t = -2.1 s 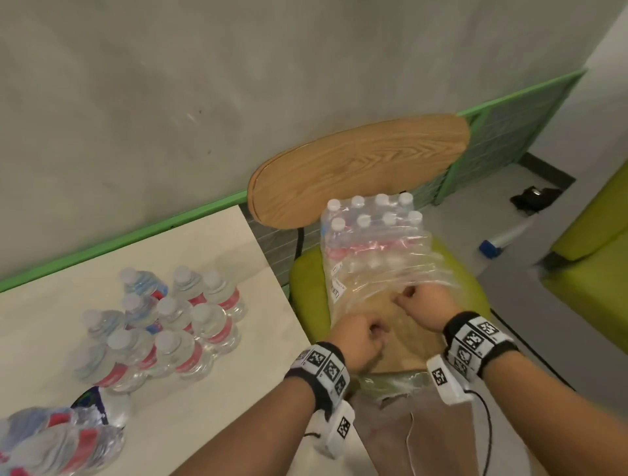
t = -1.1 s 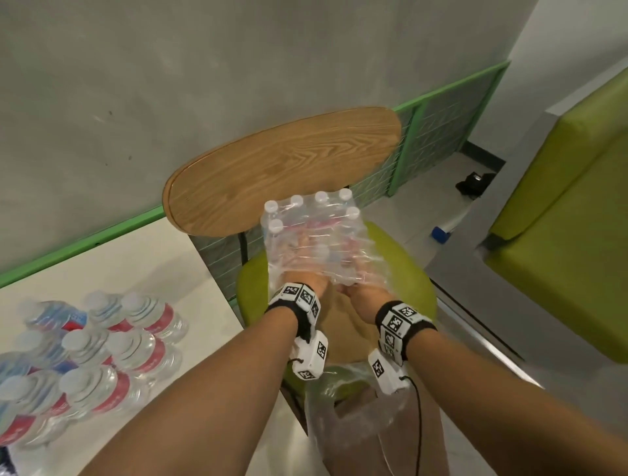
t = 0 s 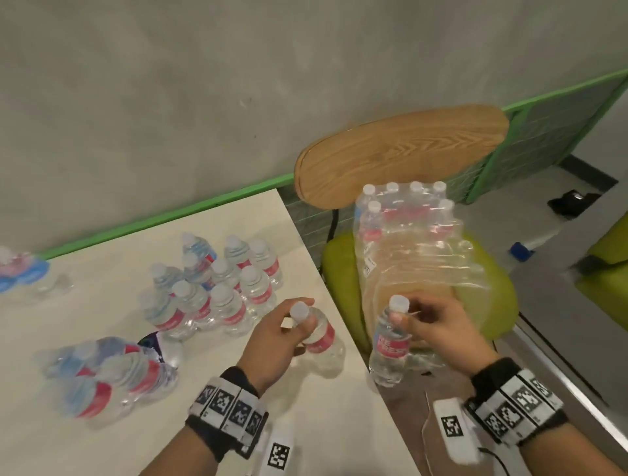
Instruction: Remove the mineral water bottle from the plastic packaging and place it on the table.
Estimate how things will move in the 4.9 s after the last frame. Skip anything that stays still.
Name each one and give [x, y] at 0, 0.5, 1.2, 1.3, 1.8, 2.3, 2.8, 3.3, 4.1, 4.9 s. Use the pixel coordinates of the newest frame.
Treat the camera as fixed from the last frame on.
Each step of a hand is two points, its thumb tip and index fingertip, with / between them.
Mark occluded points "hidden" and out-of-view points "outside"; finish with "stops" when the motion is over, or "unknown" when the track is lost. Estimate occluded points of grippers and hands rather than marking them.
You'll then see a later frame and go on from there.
small water bottle with pink and blue label: [319, 337] [182, 358] [176, 329] [175, 329] [178, 327] [174, 324] stops
small water bottle with pink and blue label: [391, 343] [250, 344] [235, 322] [235, 321] [237, 319] [203, 332] stops
small water bottle with pink and blue label: [372, 224] [372, 224] [372, 224] [372, 224] [372, 224] [372, 224] [372, 224] [372, 224] [379, 231] [371, 324]
small water bottle with pink and blue label: [443, 222] [443, 222] [443, 222] [443, 222] [443, 222] [443, 222] [443, 222] [443, 222] [437, 233] [426, 328]
left hand: [316, 316]/[313, 298] [186, 341]/[178, 322] [181, 323]/[170, 305] [182, 322]/[171, 305] [181, 322]/[170, 306] [251, 317]/[247, 306] [415, 302]/[414, 298] [386, 257]/[381, 263] [380, 258]/[377, 265] [390, 310]/[376, 303]
right hand: [394, 317]/[391, 304] [232, 343]/[233, 319] [208, 325]/[209, 305] [208, 322]/[210, 304] [206, 324]/[210, 300] [347, 349]/[348, 346] [426, 278]/[427, 278] [424, 256]/[422, 261] [422, 272]/[419, 275] [417, 320]/[420, 327]

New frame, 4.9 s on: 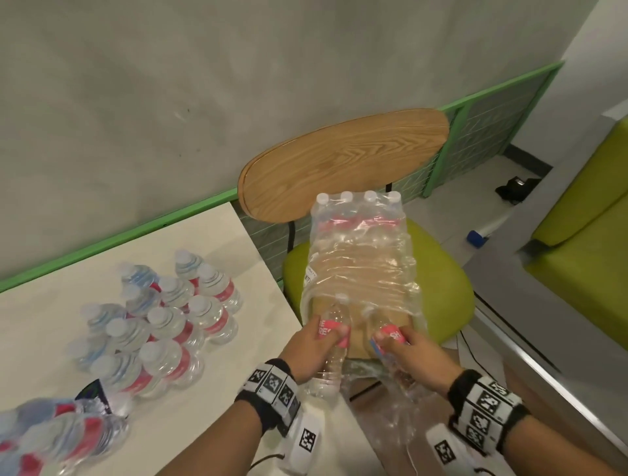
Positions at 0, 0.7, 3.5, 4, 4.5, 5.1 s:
small water bottle with pink and blue label: [331, 343] [138, 423] hidden [163, 393] stops
small water bottle with pink and blue label: [387, 339] [221, 384] [204, 348] stops
small water bottle with pink and blue label: [346, 214] [346, 214] [351, 235] [354, 300] [264, 417] [100, 455]
small water bottle with pink and blue label: [370, 212] [370, 212] [383, 244] [386, 306] [353, 360] [181, 427]
left hand: [349, 327]/[337, 317] [155, 432]/[139, 409] [338, 289]/[338, 271] [357, 331]/[371, 317] [253, 423]/[255, 392] [90, 465]/[86, 437]
right hand: [377, 332]/[382, 338] [205, 409]/[228, 374] [370, 275]/[366, 288] [380, 319]/[377, 312] [353, 349]/[365, 332] [168, 427]/[176, 400]

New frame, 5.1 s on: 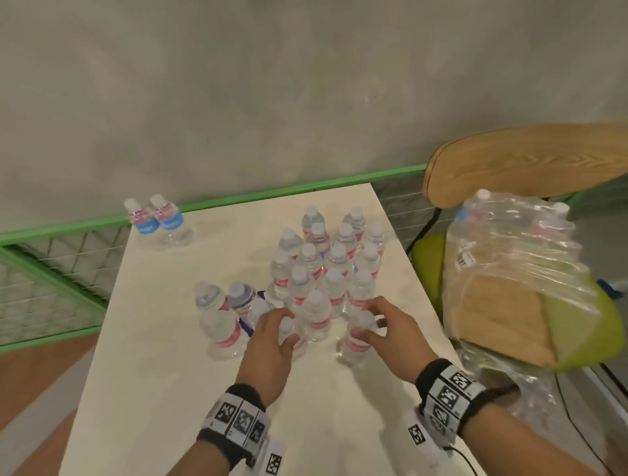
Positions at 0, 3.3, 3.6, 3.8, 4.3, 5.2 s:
small water bottle with pink and blue label: [291, 337] hidden hidden hidden [291, 314] [291, 314]
small water bottle with pink and blue label: [359, 337] hidden hidden hidden [349, 310] [349, 310]
small water bottle with pink and blue label: [473, 211] hidden hidden [491, 325] [465, 322] [413, 324]
small water bottle with pink and blue label: [549, 224] hidden hidden hidden [497, 282] [477, 335]
clear plastic bottle packaging: [515, 278] hidden hidden hidden [500, 274] [504, 272]

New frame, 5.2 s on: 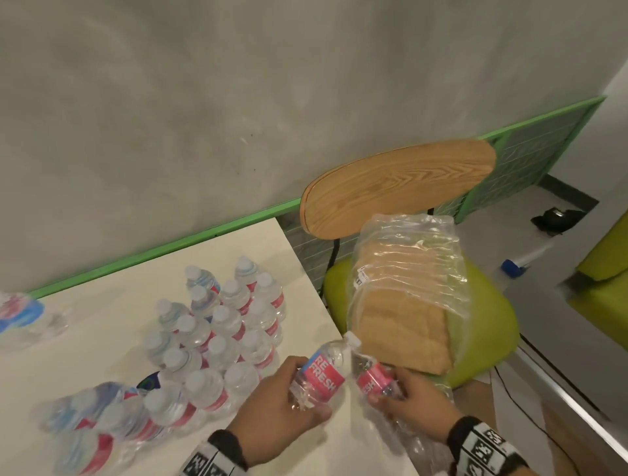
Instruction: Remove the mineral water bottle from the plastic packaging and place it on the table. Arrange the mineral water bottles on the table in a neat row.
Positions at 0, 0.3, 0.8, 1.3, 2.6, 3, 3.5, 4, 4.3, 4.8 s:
small water bottle with pink and blue label: [323, 373] [232, 464] [225, 438] [234, 425] hidden hidden hidden hidden hidden hidden
small water bottle with pink and blue label: [375, 379] [315, 413] [266, 416] [267, 407] [208, 433] [208, 433] hidden hidden hidden hidden
small water bottle with pink and blue label: [64, 415] [64, 415] [64, 415] [64, 415] [69, 416] outside outside outside outside outside
small water bottle with pink and blue label: [90, 451] [90, 451] [90, 451] [90, 451] [92, 456] [67, 451] [23, 374] [27, 345] [33, 342] [38, 342]
left hand: [336, 410]/[322, 369] outside/[234, 431] [234, 467]/[230, 423] [244, 449]/[235, 411] [50, 432]/[60, 393] outside outside outside outside outside
right hand: [371, 401]/[376, 383] [311, 445]/[322, 410] [264, 437]/[271, 396] [265, 430]/[273, 385] outside/[24, 453] [2, 473]/[4, 454] outside outside outside outside/[5, 330]

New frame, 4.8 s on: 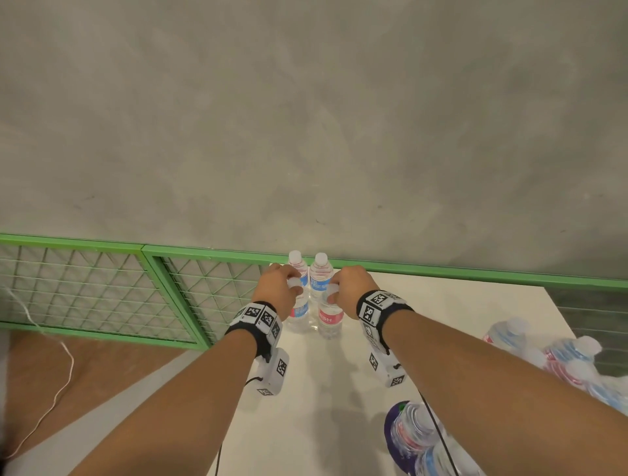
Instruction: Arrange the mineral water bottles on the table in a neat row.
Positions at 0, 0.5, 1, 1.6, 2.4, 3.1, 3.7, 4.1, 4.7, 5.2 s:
small water bottle with pink and blue label: [331, 311] [330, 311] [330, 312] [329, 313] hidden hidden [319, 300] stops
small water bottle with pink and blue label: [413, 428] [413, 428] [413, 428] [413, 428] [413, 428] [413, 428] [413, 428] [413, 428] [430, 434] [381, 440]
left hand: [299, 289]/[298, 277] [293, 285]/[289, 272] [294, 284]/[289, 273] [281, 307]/[273, 285] unknown

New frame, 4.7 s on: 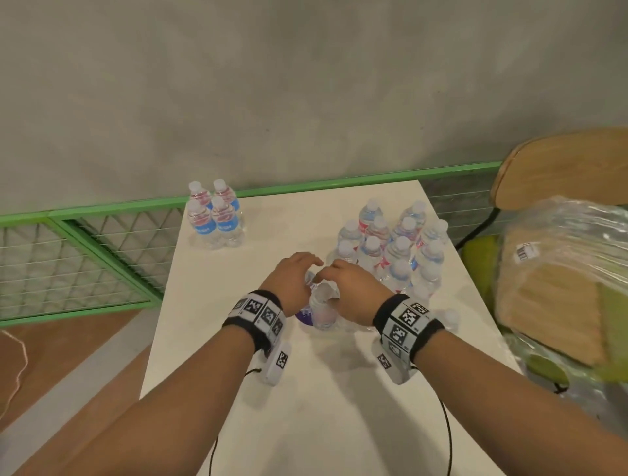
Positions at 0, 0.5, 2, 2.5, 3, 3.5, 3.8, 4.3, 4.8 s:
small water bottle with pink and blue label: [312, 290] [276, 302] [211, 273] [210, 272] [209, 271] [212, 271] [217, 270] [252, 250] hidden
small water bottle with pink and blue label: [325, 305] [314, 311] [246, 200] stops
left hand: [305, 286]/[321, 264] [273, 294]/[269, 285] [200, 263]/[198, 247] [197, 258]/[196, 243] [196, 257]/[194, 242] [201, 261]/[200, 243] [209, 260]/[207, 244] [240, 242]/[227, 216] unknown
right hand: [330, 298]/[316, 281] [312, 301]/[303, 293] [251, 192]/[239, 173] [253, 194]/[238, 179] [248, 194]/[243, 182] [243, 196]/[245, 180] [245, 190]/[247, 171] [251, 230]/[233, 230] unknown

